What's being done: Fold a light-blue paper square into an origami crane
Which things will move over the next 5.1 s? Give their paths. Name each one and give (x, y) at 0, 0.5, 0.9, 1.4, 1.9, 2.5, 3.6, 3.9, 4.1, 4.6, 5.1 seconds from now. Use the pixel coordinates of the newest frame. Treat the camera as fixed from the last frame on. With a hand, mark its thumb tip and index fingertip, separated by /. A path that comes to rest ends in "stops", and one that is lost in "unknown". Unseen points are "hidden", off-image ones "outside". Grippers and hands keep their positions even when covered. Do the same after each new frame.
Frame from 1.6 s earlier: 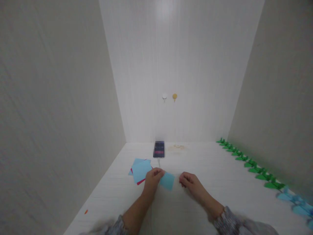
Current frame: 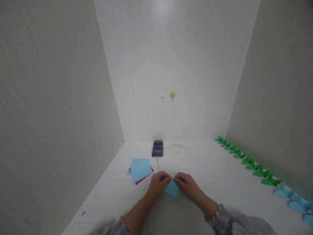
right hand: (174, 178)/(176, 183) (174, 179)/(176, 185) (178, 176)/(180, 181) (176, 176)/(178, 183) (172, 188)/(169, 176) (176, 179)/(171, 178) (178, 183)/(171, 182) (178, 183)/(172, 183) (177, 184)/(171, 183) (173, 179)/(172, 185) (174, 177)/(173, 185)

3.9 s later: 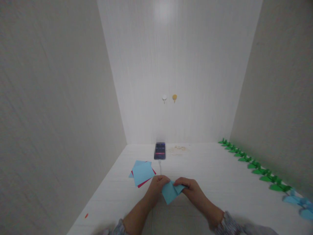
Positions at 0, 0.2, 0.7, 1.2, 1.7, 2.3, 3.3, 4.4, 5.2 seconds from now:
left hand: (170, 179)/(168, 186) (172, 180)/(171, 185) (173, 181)/(172, 185) (173, 180)/(172, 184) (174, 183)/(173, 185) stops
right hand: (180, 187)/(174, 187) (179, 188)/(173, 187) (175, 182)/(174, 188) (176, 181)/(175, 188) (176, 183)/(175, 189) (176, 184)/(176, 191) (177, 183)/(178, 184) (181, 178)/(179, 183) (177, 183)/(176, 184)

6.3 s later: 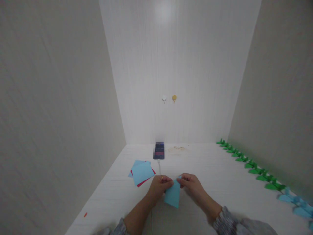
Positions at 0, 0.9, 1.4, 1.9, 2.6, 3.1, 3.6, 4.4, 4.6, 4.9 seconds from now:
folded light-blue origami paper: (173, 194) (174, 183) (179, 183) (175, 186) (172, 189) (172, 188) (172, 189) (173, 192) stops
left hand: (174, 182)/(174, 185) (170, 177)/(168, 172) (172, 181)/(172, 178) (174, 181)/(175, 183) (171, 179)/(170, 186) (170, 177)/(169, 183) (171, 178)/(172, 182) (172, 182)/(173, 186) stops
right hand: (178, 179)/(179, 185) (176, 181)/(175, 173) (180, 177)/(176, 178) (177, 180)/(177, 182) (177, 186)/(171, 182) (179, 185)/(171, 182) (178, 186)/(171, 185) (175, 183)/(175, 189) stops

